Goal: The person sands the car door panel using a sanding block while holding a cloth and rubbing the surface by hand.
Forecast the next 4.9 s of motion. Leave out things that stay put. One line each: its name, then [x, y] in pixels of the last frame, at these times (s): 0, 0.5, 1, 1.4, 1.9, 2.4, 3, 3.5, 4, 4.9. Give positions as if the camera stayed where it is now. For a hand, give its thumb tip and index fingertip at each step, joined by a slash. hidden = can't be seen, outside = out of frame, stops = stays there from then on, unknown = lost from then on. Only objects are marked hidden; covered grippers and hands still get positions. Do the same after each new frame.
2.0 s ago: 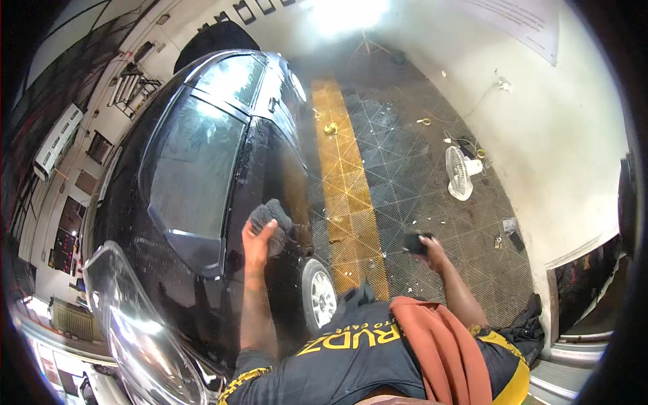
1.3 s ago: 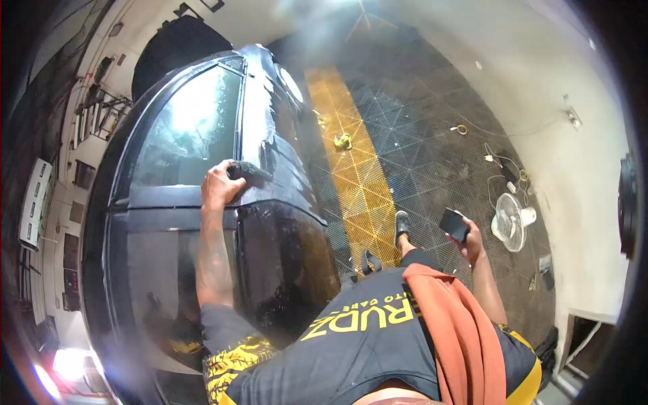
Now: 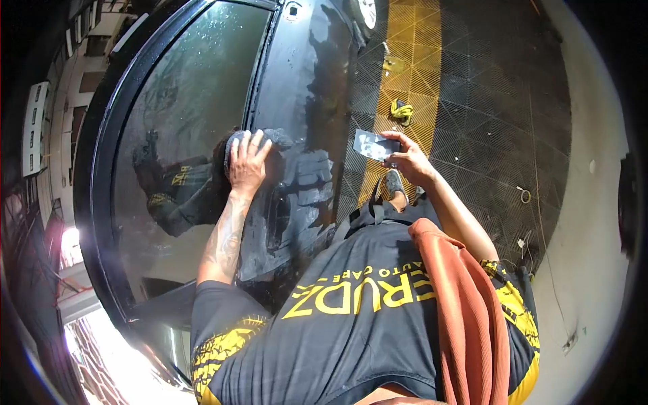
dark grey cloth: [253, 144] [251, 163] [240, 144] [234, 143] [232, 144] [235, 142] [235, 143] [271, 84] [307, 6] [305, 3]
sanding block with sandpaper: [376, 146] [369, 145] [310, 136] [273, 137] [266, 145] [279, 142] [268, 147] [338, 103] [321, 56] [332, 10]
left hand: [259, 157]/[266, 140] [268, 172]/[260, 166] [278, 158]/[264, 136] [267, 159]/[262, 148] [272, 165]/[262, 147] [272, 160]/[257, 152] [268, 164]/[260, 151] [278, 93]/[275, 88] [298, 6]/[299, 3] [294, 3]/outside
right hand: [390, 159]/[383, 134] [385, 156]/[371, 139] [321, 153]/[318, 127] [263, 156]/[270, 122] [270, 147]/[290, 119] [297, 140]/[298, 120] [266, 164]/[260, 132] [330, 112]/[345, 88] [305, 63]/[318, 47] [326, 7]/[334, 7]

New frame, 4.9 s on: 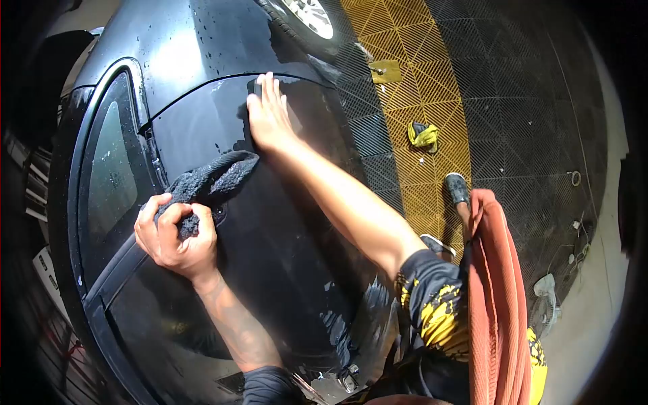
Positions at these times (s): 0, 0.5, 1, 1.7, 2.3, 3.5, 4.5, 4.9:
dark grey cloth: [202, 186] [199, 186] [172, 202] stops
sanding block with sandpaper: [263, 98] [256, 101] [238, 138] [179, 118] [178, 117] [177, 122] [175, 125] [191, 119]
left hand: [188, 207]/[184, 211] [187, 203]/[181, 206] [183, 207]/[176, 211] [180, 207]/[170, 214] stops
right hand: [249, 105]/[262, 81] [238, 99]/[255, 78] [220, 150]/[210, 106] [204, 139]/[157, 131] [203, 138]/[156, 129] [198, 148]/[154, 132] [197, 144]/[155, 137] [213, 135]/[170, 128]

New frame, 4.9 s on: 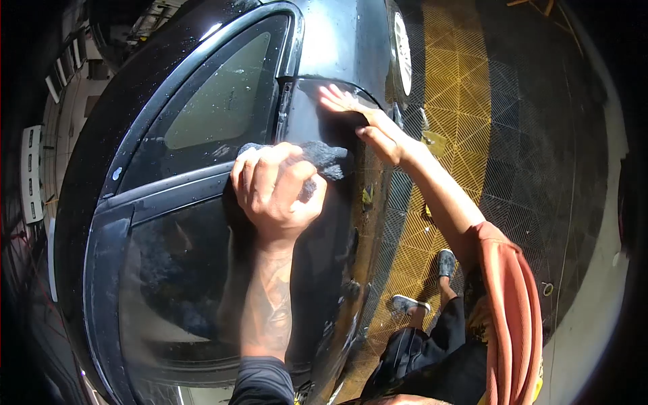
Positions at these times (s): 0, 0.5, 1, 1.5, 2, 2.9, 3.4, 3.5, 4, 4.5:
dark grey cloth: [312, 161] [313, 162] [307, 160] [305, 159] [298, 162] [306, 163] [304, 162] [304, 163] [290, 157] [288, 72]
sanding block with sandpaper: [346, 107] [342, 104] [330, 109] [345, 120] [344, 116] [345, 106] [343, 107] [346, 121] [347, 131] [345, 157]
left hand: [306, 167]/[306, 168] [304, 169]/[307, 171] [304, 170]/[305, 173] [305, 172]/[305, 172] [300, 170]/[298, 174] [301, 170]/[299, 172] [301, 169]/[299, 171] [301, 169]/[300, 171] [303, 167]/[309, 148] [296, 77]/[291, 61]
right hand: [356, 132]/[321, 99] [351, 131]/[316, 96] [326, 140]/[302, 96] [326, 136]/[326, 93] [322, 123]/[338, 88] [346, 132]/[313, 95] [340, 136]/[321, 92] [332, 140]/[329, 95] [327, 154]/[334, 109] [311, 166]/[330, 118]

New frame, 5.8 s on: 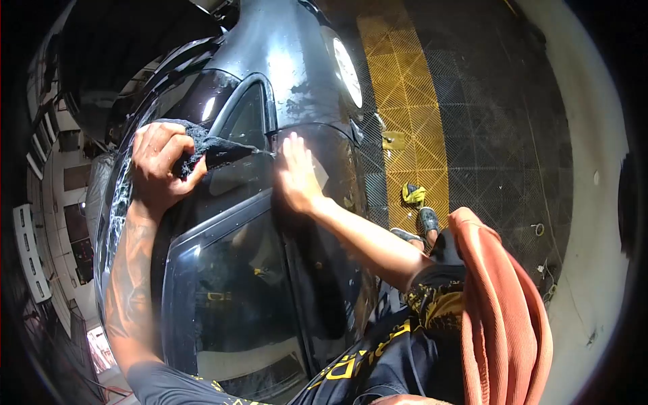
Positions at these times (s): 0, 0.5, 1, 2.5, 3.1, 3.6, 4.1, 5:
dark grey cloth: [200, 147] [207, 141] [200, 142] [305, 135] stops
sanding block with sandpaper: [303, 166] [311, 168] [317, 154] [340, 138] [341, 139] [339, 143] stops
left hand: [197, 156]/[185, 151] [199, 151]/[192, 145] [204, 154]/[194, 146] [296, 133]/[292, 126] stops
right hand: [279, 171]/[289, 137] [289, 162]/[304, 136] [303, 157]/[313, 132] [332, 138]/[339, 129] stops

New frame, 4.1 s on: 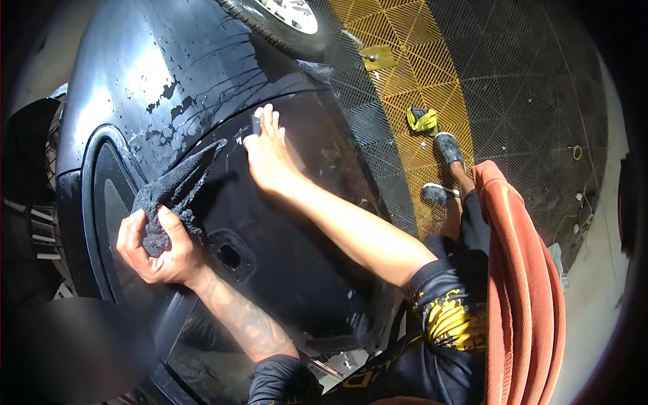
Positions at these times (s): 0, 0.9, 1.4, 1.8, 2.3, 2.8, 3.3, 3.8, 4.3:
dark grey cloth: [170, 197] [169, 197] [169, 198] [170, 195] [171, 195] [166, 194] [164, 198] [176, 192] [219, 268]
sanding block with sandpaper: [266, 132] [272, 123] [272, 122] [280, 121] [281, 119] [292, 108] [288, 135] [270, 141] [296, 149]
left hand: [161, 206]/[141, 211] [159, 204]/[139, 209] [158, 205]/[138, 211] [159, 205]/[140, 212] [158, 205]/[140, 211] [160, 208]/[142, 212] [159, 206]/[140, 211] [164, 201]/[144, 197] [209, 289]/[197, 284]
right hand: [252, 130]/[267, 106] [260, 123]/[271, 101] [259, 127]/[270, 104] [270, 120]/[282, 102] [270, 125]/[277, 104] [277, 112]/[286, 95] [278, 142]/[280, 113] [286, 172]/[260, 134] [306, 164]/[270, 142]

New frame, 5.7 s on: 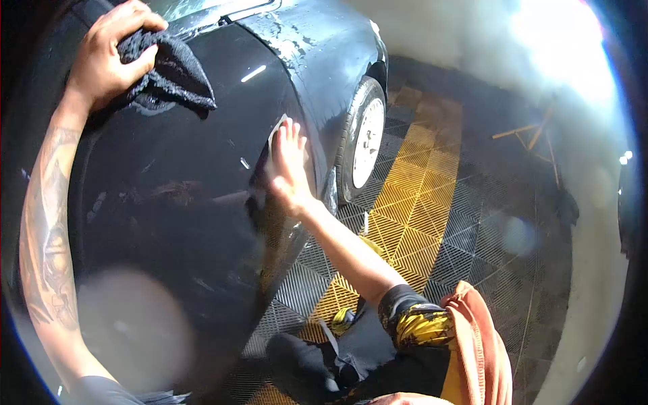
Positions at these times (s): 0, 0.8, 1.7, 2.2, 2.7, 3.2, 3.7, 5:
sanding block with sandpaper: [282, 144] [302, 135] [302, 121] [302, 141] [299, 118] [275, 151] [278, 119] [256, 126]
left hand: [140, 48]/[152, 27] [153, 46]/[156, 28] [143, 46]/[153, 26] [146, 44]/[157, 24] [148, 44]/[161, 23] [142, 45]/[180, 18] [148, 48]/[171, 29] [157, 57]/[160, 36]
right hand: [264, 178]/[283, 124] [299, 144]/[288, 126] [299, 142]/[296, 113] [300, 151]/[298, 114] [305, 137]/[294, 104] [259, 167]/[270, 124] [253, 136]/[271, 94] [237, 137]/[256, 90]

